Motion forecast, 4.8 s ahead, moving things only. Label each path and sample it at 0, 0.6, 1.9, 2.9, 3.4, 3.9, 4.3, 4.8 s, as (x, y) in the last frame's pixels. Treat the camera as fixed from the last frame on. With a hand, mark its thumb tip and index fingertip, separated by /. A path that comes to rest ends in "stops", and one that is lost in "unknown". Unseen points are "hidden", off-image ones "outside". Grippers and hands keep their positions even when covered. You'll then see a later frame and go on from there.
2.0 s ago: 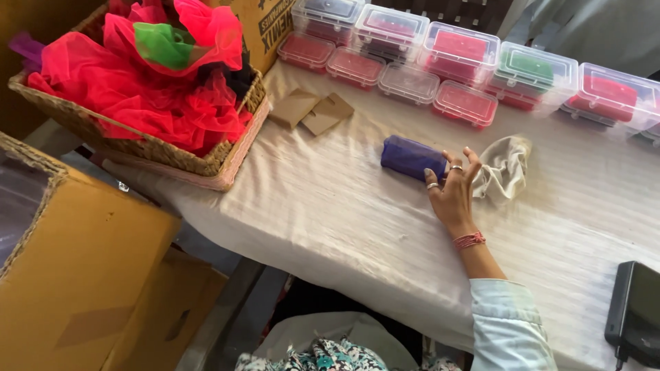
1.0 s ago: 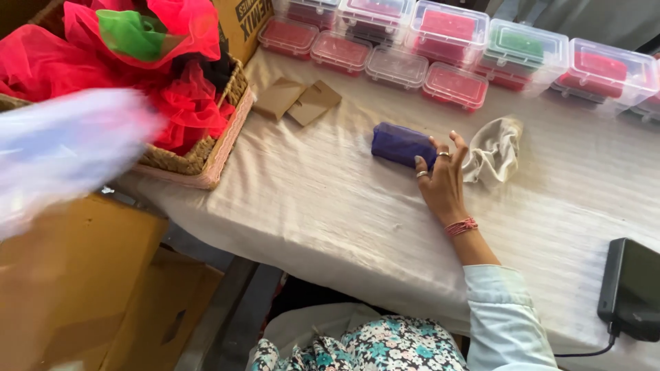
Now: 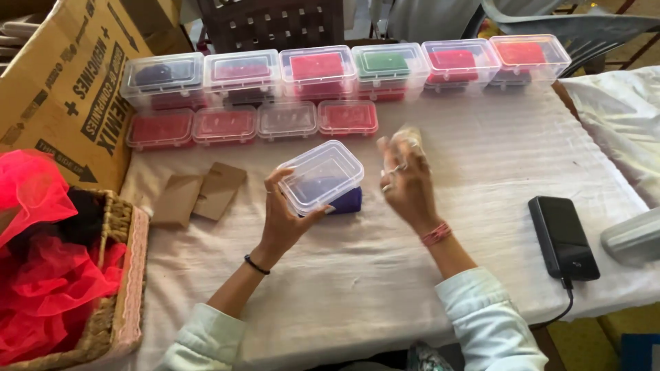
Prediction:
small clear plastic box with hinged lid: (320, 178) (332, 180) (327, 193) (328, 186) (336, 165) (319, 158) (350, 182) (326, 164)
off-white wiping cloth: (406, 147) (309, 173) (369, 166) (405, 162) (344, 189) (319, 191) (379, 121) (348, 190)
left hand: (329, 209)/(292, 170) (325, 209)/(317, 185) (340, 226)/(286, 175) (321, 202)/(287, 167) (298, 197)/(318, 186) (288, 193)/(323, 192) (332, 212)/(347, 192) (301, 192)/(315, 174)
right hand: (389, 171)/(383, 139) (316, 215)/(300, 202) (366, 184)/(362, 175) (375, 184)/(385, 160) (315, 225)/(304, 198) (316, 232)/(312, 193) (384, 171)/(398, 137) (353, 189)/(345, 185)

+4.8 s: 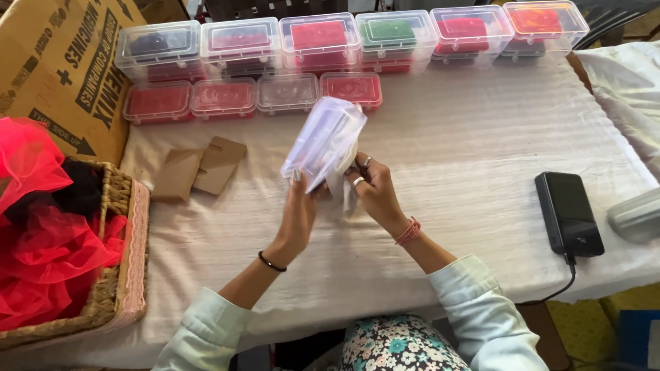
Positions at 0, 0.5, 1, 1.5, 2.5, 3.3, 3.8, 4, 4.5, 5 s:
small clear plastic box with hinged lid: (323, 143) (324, 152) (333, 167) (358, 180) (334, 155) (334, 164) (257, 128) (275, 129) (302, 142) (294, 143)
off-white wiping cloth: (345, 171) (383, 134) (384, 132) (365, 150) (314, 182) (335, 175) (413, 161) (419, 175) stops
left hand: (296, 172)/(311, 154) (327, 180)/(283, 139) (342, 212)/(296, 150) (354, 240)/(351, 184) (347, 211)/(290, 157) (338, 205)/(279, 143) (242, 161)/(256, 150) (255, 162)/(267, 146) (278, 170)/(288, 153) (256, 171)/(284, 152)
right hand: (350, 170)/(342, 166) (374, 148)/(375, 134) (382, 152)/(382, 141) (359, 169)/(370, 151) (337, 192)/(330, 179) (359, 172)/(359, 166) (409, 146)/(409, 128) (356, 164)/(367, 149) (343, 163)/(364, 147) (341, 172)/(345, 161)

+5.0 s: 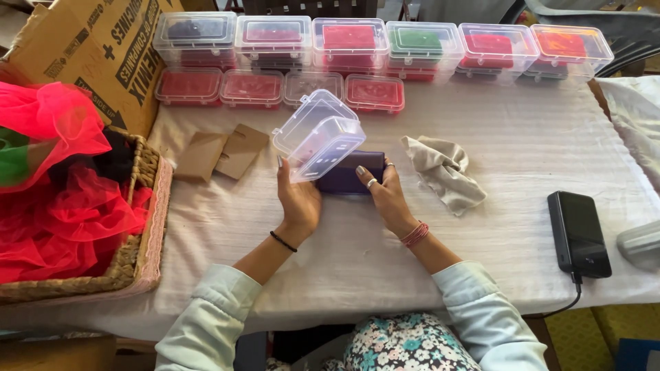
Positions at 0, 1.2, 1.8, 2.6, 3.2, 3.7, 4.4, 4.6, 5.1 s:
purple folded fabric bundle: (350, 172) (352, 176) (391, 145) (401, 158) (359, 180) (358, 181) (359, 181) (360, 182) (356, 187)
small clear plastic box with hinged lid: (319, 136) (299, 141) (314, 134) (337, 154) (364, 174) (363, 175) (359, 174) stops
left hand: (280, 159)/(307, 144) (258, 164)/(296, 139) (279, 162)/(294, 146) (343, 192)/(310, 140) (355, 220)/(340, 159) (356, 220)/(337, 159) (351, 213)/(331, 156) stops
right hand: (361, 168)/(365, 159) (361, 179)/(351, 155) (399, 151)/(402, 135) (422, 154)/(417, 147) (372, 179)/(377, 159) (378, 176)/(388, 152) (399, 166)/(396, 153) (394, 170)/(398, 167) (384, 182)/(392, 176)

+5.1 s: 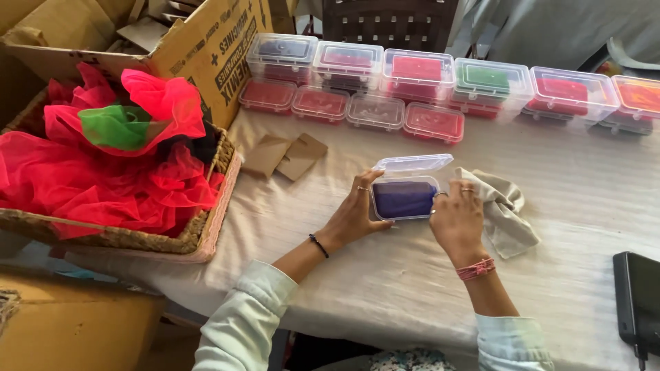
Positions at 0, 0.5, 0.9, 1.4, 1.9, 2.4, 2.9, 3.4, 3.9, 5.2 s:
purple folded fabric bundle: (404, 199) (405, 198) (404, 196) (400, 193) (401, 194) (398, 191) (398, 198) (398, 200) (398, 199) (499, 150)
small clear plastic box with hinged lid: (406, 193) (404, 193) (405, 192) (400, 191) (401, 192) (399, 188) (398, 196) (398, 199) (398, 197) (499, 149)
left hand: (394, 226)/(381, 171) (393, 225)/(380, 173) (393, 221)/(367, 164) (388, 216)/(369, 162) (384, 218)/(388, 179) (387, 209)/(383, 172) (387, 200)/(381, 173) (386, 200)/(381, 171) (385, 198)/(381, 173) (402, 250)/(405, 203)
right hand: (433, 204)/(442, 200) (447, 180)/(462, 169) (470, 169)/(476, 150) (441, 182)/(431, 191) (413, 224)/(419, 185) (416, 211)/(422, 178) (414, 205)/(432, 173) (412, 206)/(424, 176) (411, 205)/(424, 180) (509, 158)/(508, 138)

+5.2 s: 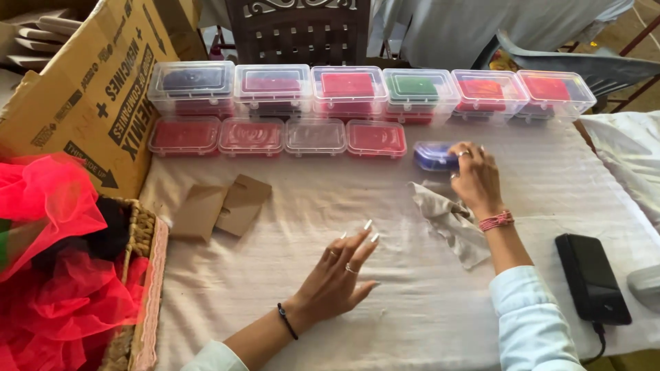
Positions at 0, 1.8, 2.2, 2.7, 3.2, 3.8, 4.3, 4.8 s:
purple folded fabric bundle: (438, 158) (432, 139) stops
small clear plastic box with hinged lid: (438, 157) (432, 138) stops
off-white wiping cloth: (451, 221) (451, 221) (451, 221) (442, 202) (419, 190) (366, 210) (370, 189) (376, 189)
brown notched cardboard card: (198, 212) (198, 212) (198, 212) (211, 197) (350, 198) (358, 185) hidden hidden
right hand: (453, 170)/(451, 152) (392, 181)/(403, 148) (398, 181)/(407, 151) (419, 216)/(425, 195) (420, 193)/(414, 169) (351, 238)/(338, 209) (363, 225)/(361, 205) (365, 221)/(360, 192)

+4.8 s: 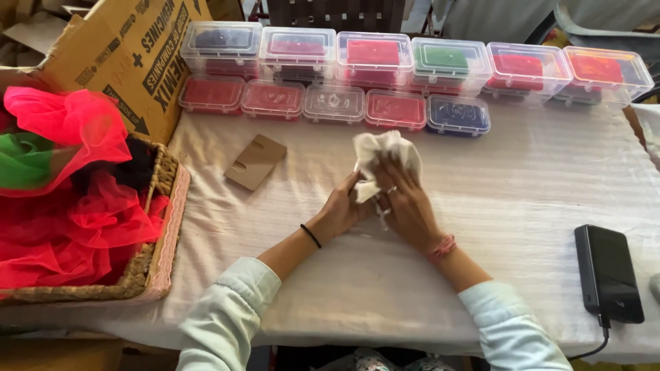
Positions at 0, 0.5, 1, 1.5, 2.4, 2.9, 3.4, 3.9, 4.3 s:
off-white wiping cloth: (385, 161) (378, 172) (389, 167) (410, 170) (445, 159) (385, 167) (377, 152) (380, 170) (375, 174)
brown notched cardboard card: hidden hidden (357, 192) (368, 175) (364, 175) (359, 196) (359, 192) (365, 196) (369, 192)
left hand: (356, 172)/(374, 174) (345, 170)/(368, 167) (348, 170)/(370, 169) (349, 167)/(371, 168) (337, 161)/(376, 161) (347, 168)/(373, 170) (341, 164)/(374, 162) (348, 167)/(382, 175) (343, 166)/(376, 168)
right hand: (376, 196)/(372, 166) (372, 206)/(364, 177) (364, 211)/(356, 180) (383, 194)/(394, 155) (468, 169)/(466, 149) (378, 214)/(367, 184) (388, 201)/(376, 179) (393, 194)/(384, 177) (394, 193)/(385, 178)

